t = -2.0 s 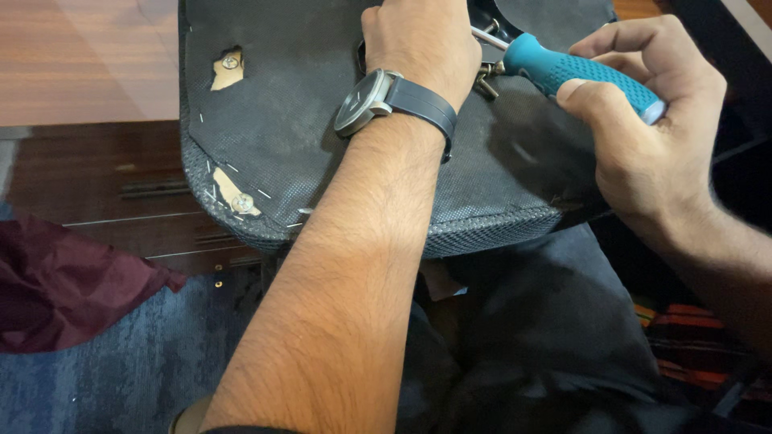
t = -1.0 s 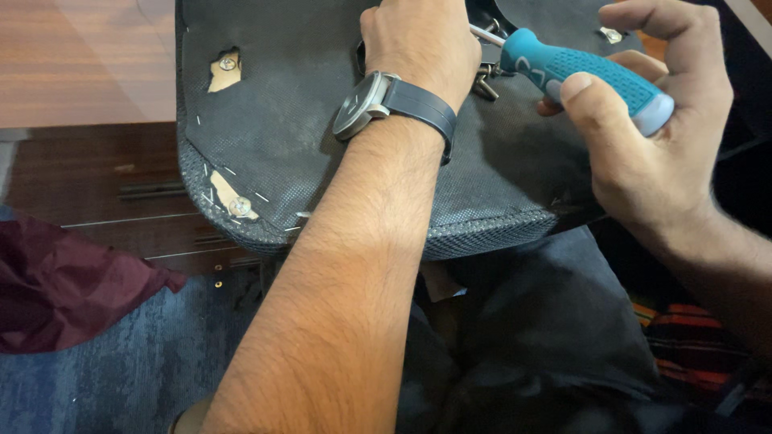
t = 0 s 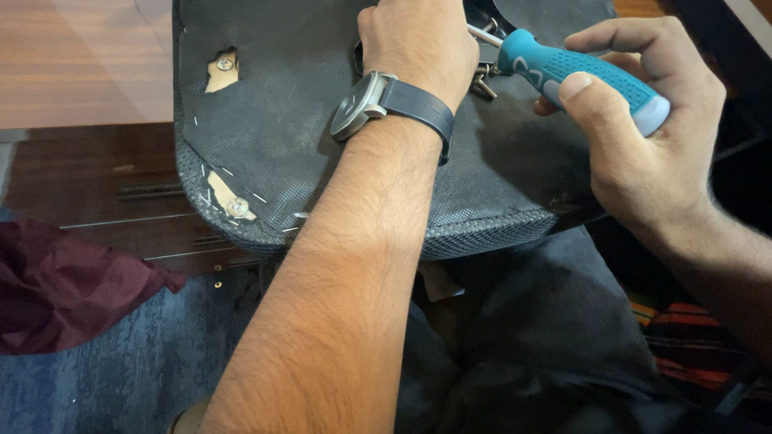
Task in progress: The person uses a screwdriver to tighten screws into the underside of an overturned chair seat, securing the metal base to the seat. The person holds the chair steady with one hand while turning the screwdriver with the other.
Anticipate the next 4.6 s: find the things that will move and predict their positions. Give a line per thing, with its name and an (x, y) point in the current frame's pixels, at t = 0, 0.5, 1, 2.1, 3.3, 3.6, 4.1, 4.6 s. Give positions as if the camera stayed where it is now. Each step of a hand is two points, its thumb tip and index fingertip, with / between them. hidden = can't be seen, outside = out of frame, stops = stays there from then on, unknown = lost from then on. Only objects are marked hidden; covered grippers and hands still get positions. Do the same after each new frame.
teal-handled screwdriver: (567, 70) (567, 70) (568, 71) (572, 60) (597, 24) stops
right hand: (582, 84)/(588, 51) (582, 83)/(588, 51) (581, 84)/(589, 51) (603, 82)/(626, 47) (630, 53)/(654, 15) (628, 53)/(652, 12) (635, 53)/(661, 13) (636, 58)/(656, 18)

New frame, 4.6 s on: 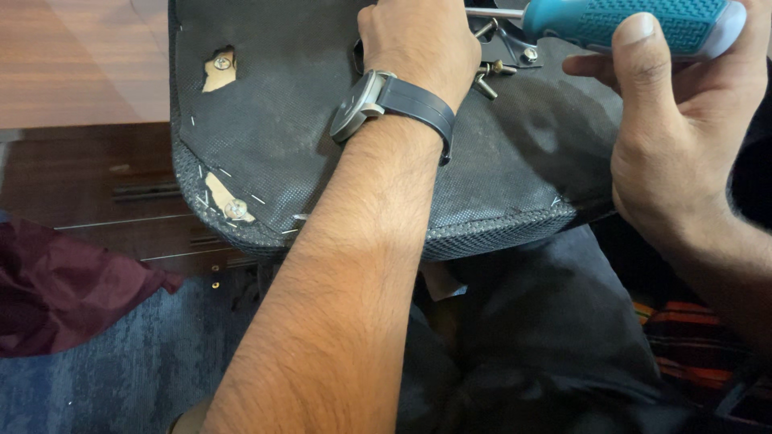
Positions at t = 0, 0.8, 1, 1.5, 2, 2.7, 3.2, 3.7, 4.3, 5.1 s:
teal-handled screwdriver: (603, 20) (603, 24) (601, 22) (601, 23) (584, 46) (579, 53) (571, 69) (580, 55) (571, 66) (574, 60)
right hand: (641, 54)/(663, 13) (638, 45)/(658, 21) (641, 51)/(659, 19) (638, 50)/(663, 7) (602, 51)/(639, 29) (581, 74)/(608, 35) (550, 103)/(581, 50) (594, 68)/(616, 37) (602, 72)/(594, 58) (596, 88)/(608, 43)

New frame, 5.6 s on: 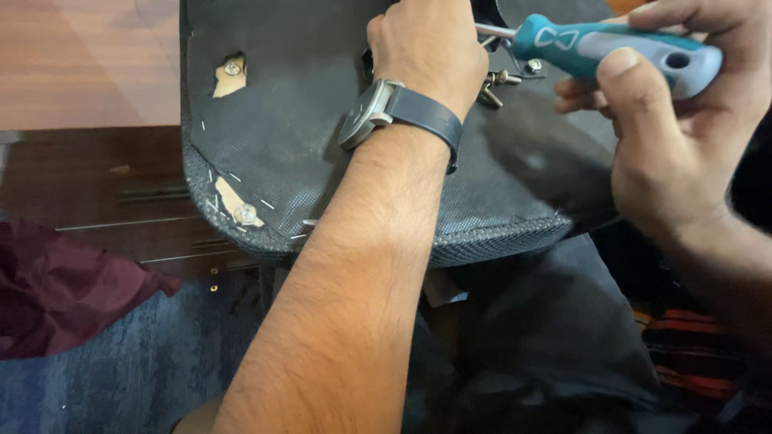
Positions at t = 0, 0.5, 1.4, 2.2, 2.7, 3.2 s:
teal-handled screwdriver: (594, 51) (579, 61) (576, 76) (581, 59) (573, 79) (577, 75)
left hand: (460, 32)/(456, 15) (453, 34)/(449, 14) (455, 29)/(450, 20) (459, 29)/(453, 19) (482, 30)/(465, 27) unknown
right hand: (624, 74)/(655, 38) (587, 93)/(622, 41) (583, 85)/(611, 43) (602, 91)/(625, 41) (558, 119)/(588, 57) (583, 85)/(602, 52)

